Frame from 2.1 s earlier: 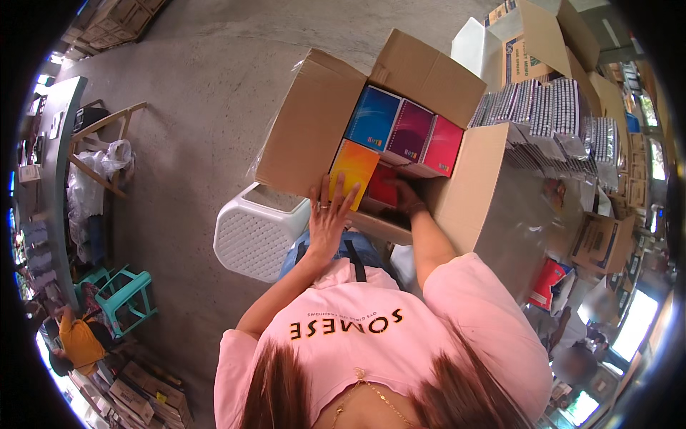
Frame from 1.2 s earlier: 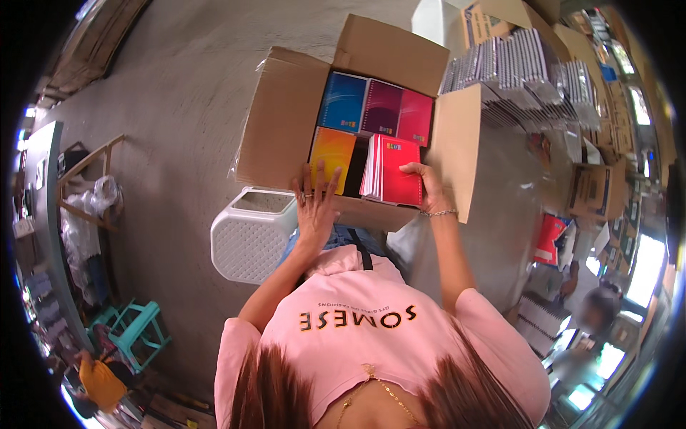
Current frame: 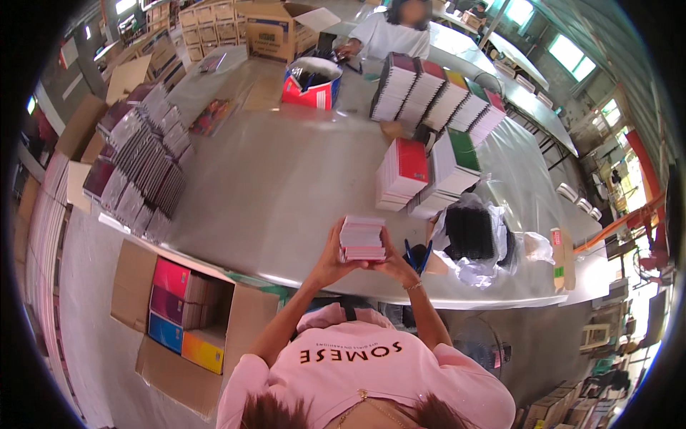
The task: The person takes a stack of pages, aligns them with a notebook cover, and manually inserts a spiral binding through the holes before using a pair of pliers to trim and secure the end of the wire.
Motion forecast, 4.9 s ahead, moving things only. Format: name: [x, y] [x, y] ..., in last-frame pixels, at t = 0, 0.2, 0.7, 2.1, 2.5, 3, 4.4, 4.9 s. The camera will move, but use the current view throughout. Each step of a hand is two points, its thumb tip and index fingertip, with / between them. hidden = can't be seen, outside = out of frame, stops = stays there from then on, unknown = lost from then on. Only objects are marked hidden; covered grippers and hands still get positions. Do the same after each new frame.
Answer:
stack of red-covered notebook pages: [362, 239] [362, 242] [353, 242] [421, 141] [420, 141] [422, 142] stops
left hand: [366, 265]/[344, 217] [360, 265]/[338, 225] [356, 265]/[337, 226] [421, 133]/[415, 141] [419, 130]/[414, 140] [421, 132]/[413, 142] [298, 280]/[300, 278] [304, 339]/[289, 338]
right hand: [362, 267]/[372, 221] [362, 268]/[370, 231] [360, 266]/[358, 239] [425, 152]/[417, 165] [424, 153]/[428, 163] [430, 158]/[426, 160] [384, 261]/[378, 263] [372, 245]/[367, 249]

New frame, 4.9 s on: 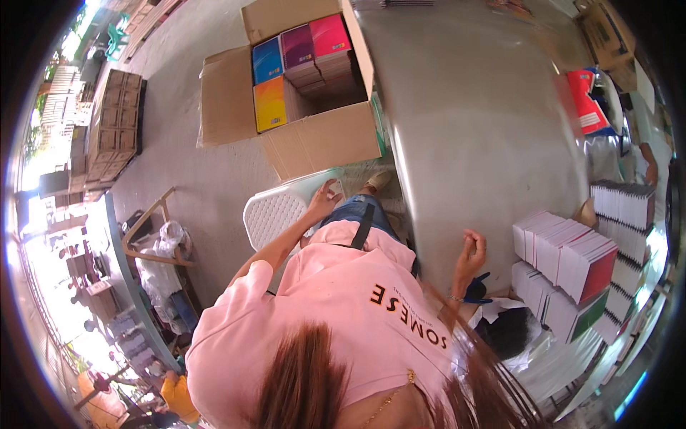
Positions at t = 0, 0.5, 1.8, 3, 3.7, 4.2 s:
cardboard box of colorful notebooks: [305, 86] [300, 84] [300, 73] [295, 69] [492, 133] [492, 133]
left hand: [343, 197]/[337, 181] [316, 170]/[291, 148] [347, 112]/[339, 91] [322, 111]/[312, 88] [389, 183]/[401, 183] [419, 193]/[427, 201]
right hand: [473, 236]/[467, 232] [446, 170]/[443, 166] [411, 140]/[414, 124] [437, 357]/[451, 381] [431, 383]/[434, 401] [405, 325]/[414, 325]

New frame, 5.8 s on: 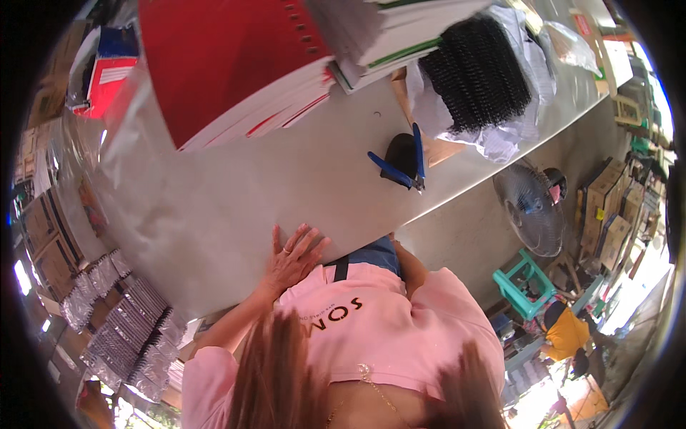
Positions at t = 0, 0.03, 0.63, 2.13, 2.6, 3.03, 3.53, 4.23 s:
left hand: [317, 255]/[326, 239] [318, 255]/[327, 239] [325, 263]/[333, 242] [327, 255]/[334, 235] [301, 239]/[304, 228] [277, 178]/[278, 172] [265, 176]/[264, 168] [263, 178]/[263, 169]
right hand: [367, 226]/[367, 226] [367, 225]/[367, 224] [378, 213]/[377, 214] [391, 191]/[390, 195] [445, 196]/[443, 191] [543, 208]/[567, 206] [552, 195]/[571, 195] [554, 174]/[570, 184]

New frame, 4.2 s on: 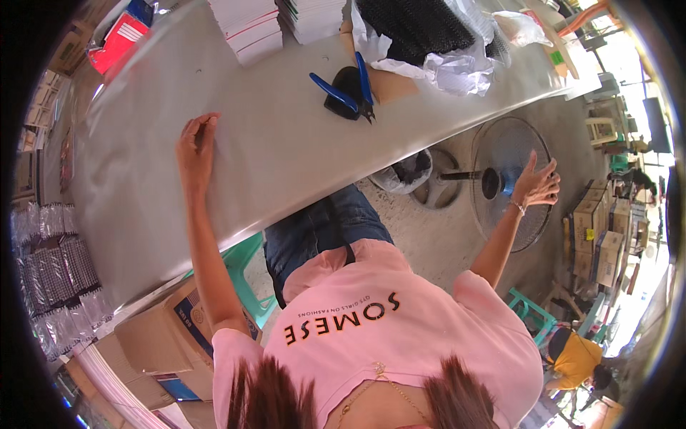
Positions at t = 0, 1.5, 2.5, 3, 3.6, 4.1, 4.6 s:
green-covered notebook: outside outside hidden [261, 134] [260, 131] [241, 141] [236, 141]
left hand: [213, 117]/[215, 114] [214, 112]/[216, 108] [173, 96]/[165, 79] [245, 146]/[248, 122] [302, 125]/[268, 120] [279, 124]/[254, 126] [280, 124]/[248, 124]
right hand: [532, 151]/[552, 159] [386, 35]/[380, 22] unknown

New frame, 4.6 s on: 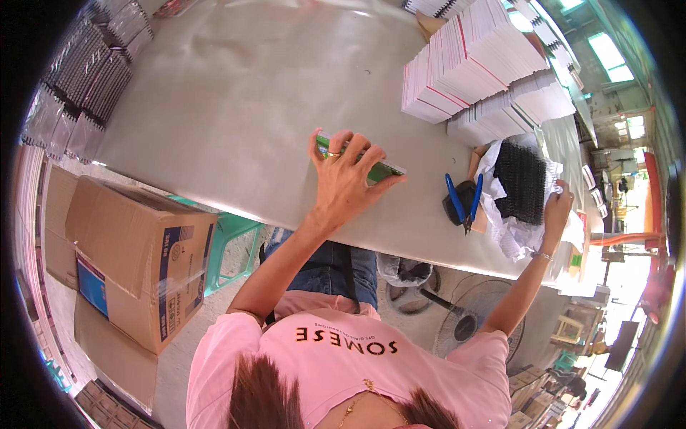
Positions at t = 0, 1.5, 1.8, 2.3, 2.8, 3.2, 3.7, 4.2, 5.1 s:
green-covered notebook: [361, 160] [358, 160] [338, 156] [271, 163] [298, 171] [303, 172] [309, 171] [320, 169] [310, 170]
black spiral binding coil: hidden [437, 175] [428, 166] [378, 168] [384, 175] [389, 182] [394, 183] [400, 175] [392, 189]
blue-handled pliers: [465, 205] [465, 205] [465, 205] [465, 205] [465, 205] [465, 205] [465, 205] [465, 205] [459, 192]
left hand: [398, 179]/[381, 158] [393, 178]/[379, 158] [375, 170]/[357, 153] [311, 166]/[289, 154] [340, 183]/[318, 168] [343, 186]/[322, 170] [348, 184]/[331, 166] [337, 176]/[327, 154] [332, 182]/[304, 153]
right hand: [555, 190]/[559, 178] [425, 176]/[422, 161] [437, 179]/[448, 163] [393, 180]/[399, 166] [369, 170]/[362, 160] [370, 178]/[365, 171] [368, 186]/[369, 175] [369, 174]/[373, 161] [444, 188]/[457, 176]

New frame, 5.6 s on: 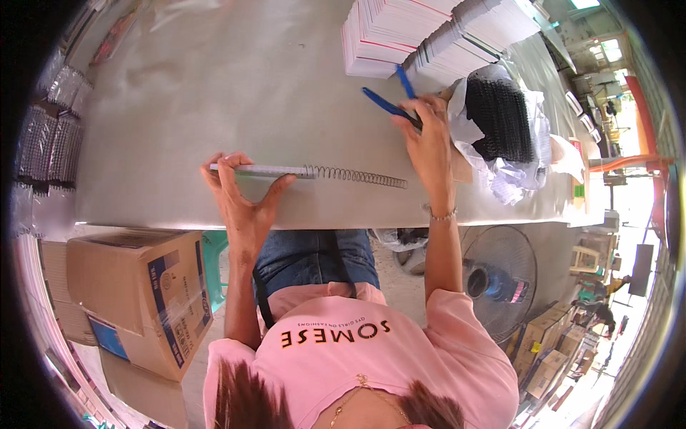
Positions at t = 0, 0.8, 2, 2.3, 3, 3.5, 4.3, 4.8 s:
green-covered notebook: [264, 172] [297, 159] [298, 162] [301, 162] [289, 156] [304, 164] [318, 155] [320, 164]
black spiral binding coil: [356, 176] [379, 196] [352, 193] [352, 183] [333, 181] [319, 166] [326, 144] [333, 152]
blue-handled pliers: [399, 101] [380, 113] [380, 113] [380, 113] [380, 113] [380, 113] [404, 145] [402, 159]
black rubber pad: [412, 116] [378, 159] [353, 167] [344, 166] [323, 175] [341, 132] [443, 115] [443, 115]
left hand: [288, 178]/[250, 162] [319, 178]/[284, 142] [316, 177]/[270, 117] [313, 177]/[275, 119] [311, 180]/[282, 122] [313, 175]/[284, 124] [288, 160]/[279, 152] [300, 176]/[285, 162]
right hand: [392, 121]/[407, 107] [382, 194]/[369, 131] [350, 181]/[339, 142] [355, 189]/[332, 147] [339, 202]/[307, 154] [343, 152]/[339, 110] [413, 154]/[409, 136] [390, 171]/[410, 138]

